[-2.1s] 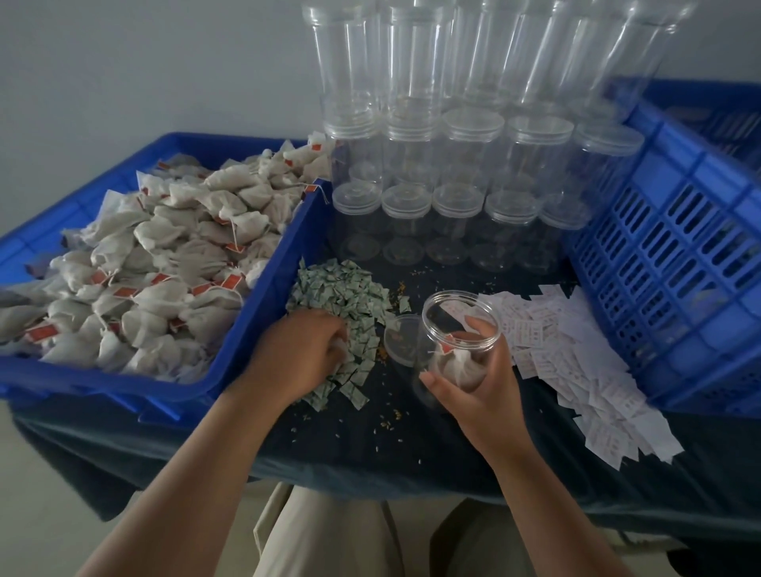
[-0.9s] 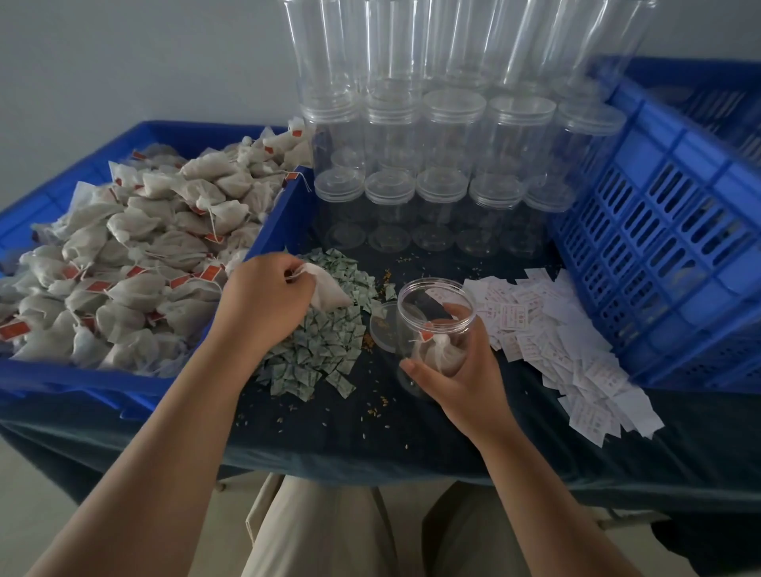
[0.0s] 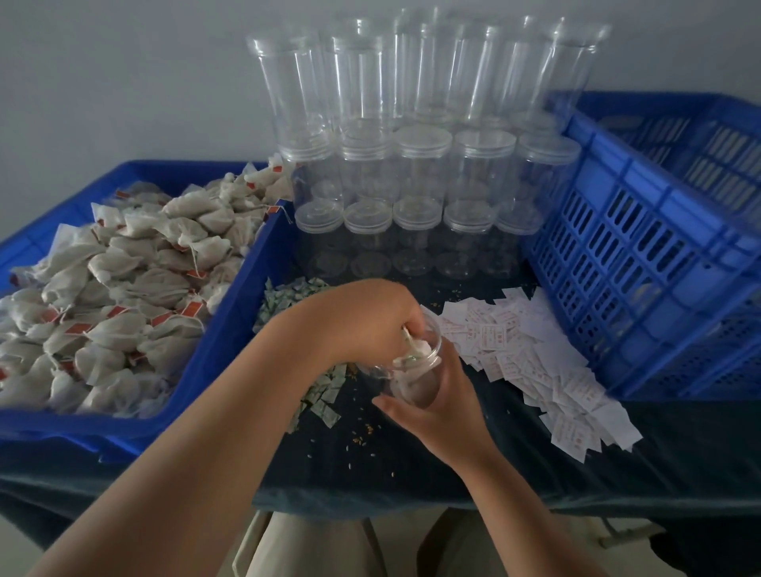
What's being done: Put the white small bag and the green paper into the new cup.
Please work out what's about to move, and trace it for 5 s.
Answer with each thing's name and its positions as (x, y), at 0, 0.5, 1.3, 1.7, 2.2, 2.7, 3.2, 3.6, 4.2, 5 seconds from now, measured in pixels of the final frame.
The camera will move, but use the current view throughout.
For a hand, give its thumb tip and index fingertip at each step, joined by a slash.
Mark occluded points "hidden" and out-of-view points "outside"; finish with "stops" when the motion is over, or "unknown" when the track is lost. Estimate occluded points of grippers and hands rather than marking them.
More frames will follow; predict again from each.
clear plastic jar: (411, 366) (410, 367) (403, 363) (404, 364) (404, 369) (407, 381) (412, 361) (405, 366) (407, 364) (402, 375)
white tea bag: (415, 355) (418, 341) (410, 337) (410, 337) (411, 345) (416, 341) (420, 336) (413, 340) (414, 338) (402, 346)
white tea bag: hidden hidden (177, 281) (171, 278) (390, 314) (397, 344) (402, 369) (396, 376) (397, 374) (399, 370)
left hand: (401, 341)/(429, 336) (308, 262)/(330, 256) (162, 265)/(160, 268) (205, 275)/(182, 277) (401, 310)/(392, 297) (393, 355)/(390, 372) (394, 269)/(392, 263) (359, 341)/(358, 330) (355, 331)/(385, 335) (398, 355)/(375, 392)
right hand: (372, 399)/(409, 336) (377, 400)/(415, 336) (372, 399)/(408, 333) (374, 396)/(410, 333) (371, 398)/(406, 334) (367, 407)/(400, 344) (378, 393)/(418, 332) (372, 400)/(409, 336) (374, 395)/(414, 329) (366, 406)/(396, 347)

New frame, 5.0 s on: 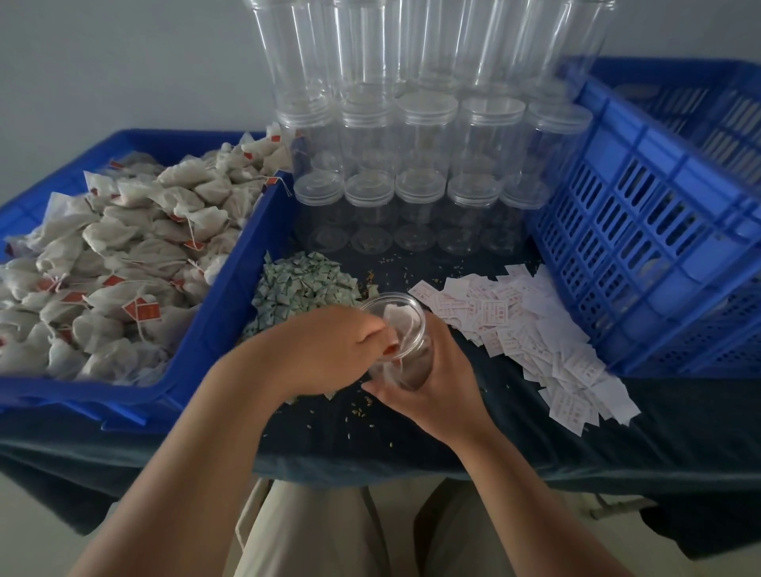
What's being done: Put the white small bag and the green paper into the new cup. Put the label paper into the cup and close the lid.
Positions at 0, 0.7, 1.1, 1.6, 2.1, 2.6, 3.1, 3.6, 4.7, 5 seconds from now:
clear plastic jar: (402, 347) (409, 334) (411, 331) (413, 343) (476, 335) (486, 336) (477, 340) (476, 347) (453, 363) (470, 359)
clear round jar lid: (370, 329) (370, 329) (370, 329) (370, 329) (370, 329) (370, 329) (370, 329) (370, 329) (445, 321) (468, 324)
white tea bag: (402, 319) (416, 308) (418, 307) (424, 311) (488, 303) (498, 309) (491, 312) (491, 319) hidden hidden
small green packet: hidden hidden hidden (419, 322) (487, 316) (496, 317) (489, 321) (487, 326) hidden hidden
white paper label: hidden hidden hidden hidden hidden hidden (452, 264) (470, 344) (450, 379) hidden
left hand: (398, 328)/(374, 364) (327, 329)/(328, 332) (326, 308)/(324, 302) (414, 295)/(426, 290) (429, 299)/(437, 311) (446, 301)/(440, 314) (444, 246)/(439, 221) (474, 277)/(463, 259) (428, 373)/(464, 312) (524, 362)/(482, 283)
right hand: (365, 378)/(396, 320) (375, 366)/(417, 312) (379, 361)/(419, 306) (374, 367)/(415, 307) (435, 361)/(483, 302) (444, 362)/(494, 315) (440, 366)/(484, 319) (441, 375)/(483, 318) (423, 386)/(457, 327) (425, 386)/(454, 325)

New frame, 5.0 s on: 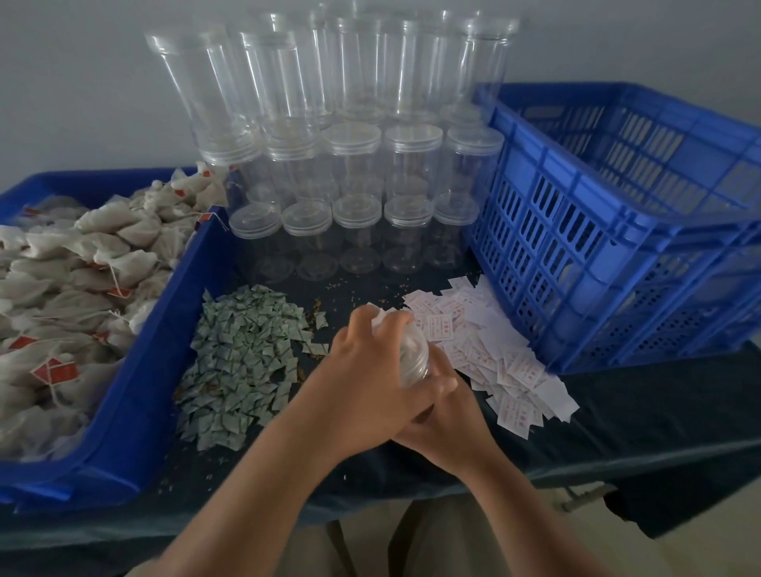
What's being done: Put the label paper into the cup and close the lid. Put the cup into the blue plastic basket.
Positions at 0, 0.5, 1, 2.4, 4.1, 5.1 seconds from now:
clear plastic jar: (414, 378) (434, 374) hidden (473, 373) hidden hidden
clear round jar lid: (402, 347) (428, 354) hidden (481, 305) hidden hidden
left hand: (457, 379)/(415, 304) (473, 378)/(438, 335) (464, 333)/(411, 304) (517, 438)/(457, 288) (672, 213)/(611, 174) (339, 335)/(319, 375)
right hand: (374, 411)/(396, 346) (387, 403)/(409, 347) (374, 412)/(392, 351) (476, 363)/(468, 291) (597, 194)/(594, 191) (270, 87)/(339, 54)

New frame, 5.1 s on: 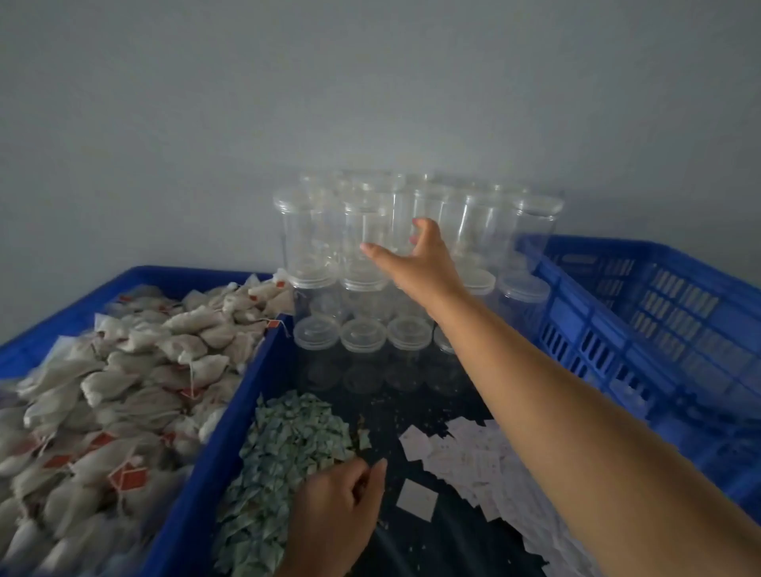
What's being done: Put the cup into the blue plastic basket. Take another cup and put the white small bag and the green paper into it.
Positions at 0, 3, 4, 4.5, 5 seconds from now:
clear plastic jar: (367, 236) (401, 494) (406, 513) (397, 511) (391, 509)
clear round jar lid: (369, 202) (354, 460) (344, 541) stops
left hand: (384, 465)/(360, 508) (392, 471)/(346, 440) (315, 415)/(305, 423) (178, 431)/(206, 391) (243, 329)/(243, 328)
right hand: (360, 244)/(413, 217) (353, 550)/(402, 484) (365, 568)/(408, 469) (352, 571)/(397, 475) (352, 569)/(391, 473)

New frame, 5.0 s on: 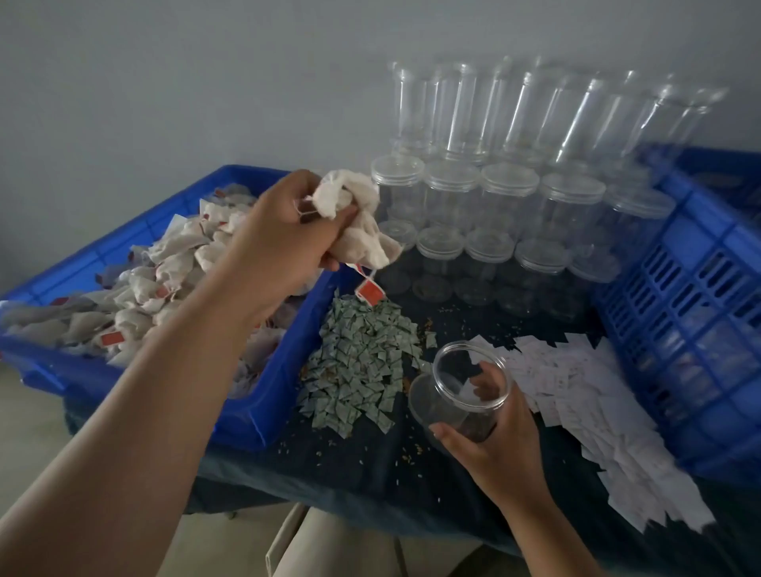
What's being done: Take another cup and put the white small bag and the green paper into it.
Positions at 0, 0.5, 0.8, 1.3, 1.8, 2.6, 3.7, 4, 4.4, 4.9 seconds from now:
clear plastic jar: (467, 397) (467, 402) (467, 402) (475, 405) (461, 405) (462, 400) (471, 403) (472, 397) (492, 387) (478, 394)
bunch of white tea bags: (354, 221) (465, 347) (473, 360) (476, 413) (458, 412) (460, 410) (469, 423) (472, 413) (492, 403) (477, 410)
white tea bag: hidden hidden hidden hidden hidden (383, 258) (482, 400) (468, 387) (489, 379) (474, 385)
left hand: (353, 198)/(354, 197) (463, 336)/(473, 336) (465, 356)/(462, 347) (475, 391)/(491, 388) (276, 314)/(288, 302) (379, 245)/(379, 249) (494, 364)/(462, 389) (460, 315)/(489, 328) (400, 384)/(403, 380) (449, 302)/(438, 287)
right hand: (428, 436)/(470, 368) (428, 432)/(472, 366) (431, 431)/(476, 370) (437, 432)/(479, 370) (424, 440)/(473, 370) (425, 439)/(474, 369) (432, 428)/(472, 371) (439, 420)/(481, 370) (456, 406)/(501, 369) (442, 417)/(487, 369)

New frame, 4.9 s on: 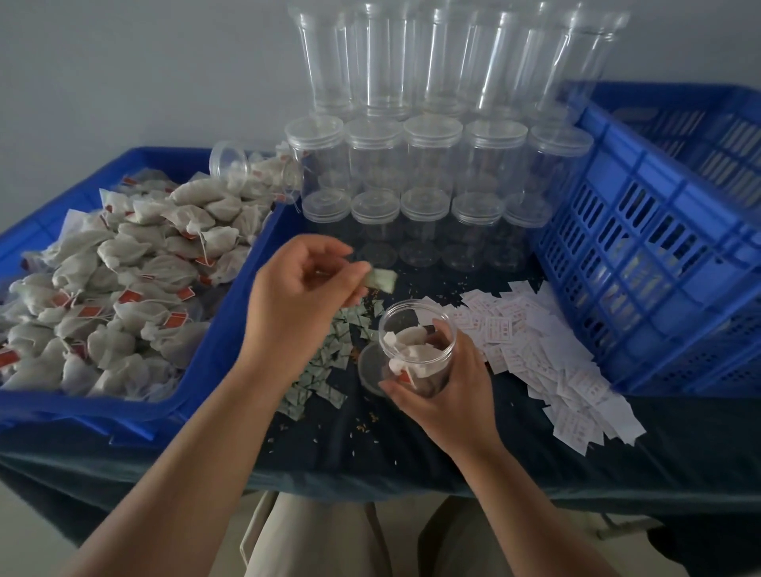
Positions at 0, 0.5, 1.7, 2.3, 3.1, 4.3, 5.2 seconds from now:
clear plastic jar: (417, 353) (453, 362) (473, 363) (464, 372) (436, 377) (437, 384) hidden
clear round jar lid: (375, 368) (375, 368) (375, 368) (375, 368) (404, 336) (424, 349) hidden
bunch of white tea bags: (419, 369) (454, 377) (472, 378) (462, 389) hidden hidden hidden
white tea bag: (413, 345) (450, 357) (467, 356) hidden hidden hidden hidden
small green packet: (379, 280) (449, 347) (467, 346) hidden hidden hidden hidden
white paper label: hidden hidden (453, 278) (464, 352) hidden hidden hidden
left hand: (365, 264)/(353, 250) (400, 301)/(401, 308) (450, 266)/(448, 266) (434, 304)/(427, 287) (441, 356)/(427, 278) (475, 356)/(447, 301) (482, 363)/(467, 345)
right hand: (383, 382)/(426, 328) (417, 391)/(468, 330) (438, 391)/(488, 335) (431, 402)/(478, 342) (394, 404)/(428, 334) (384, 403)/(409, 339) (398, 404)/(409, 367)

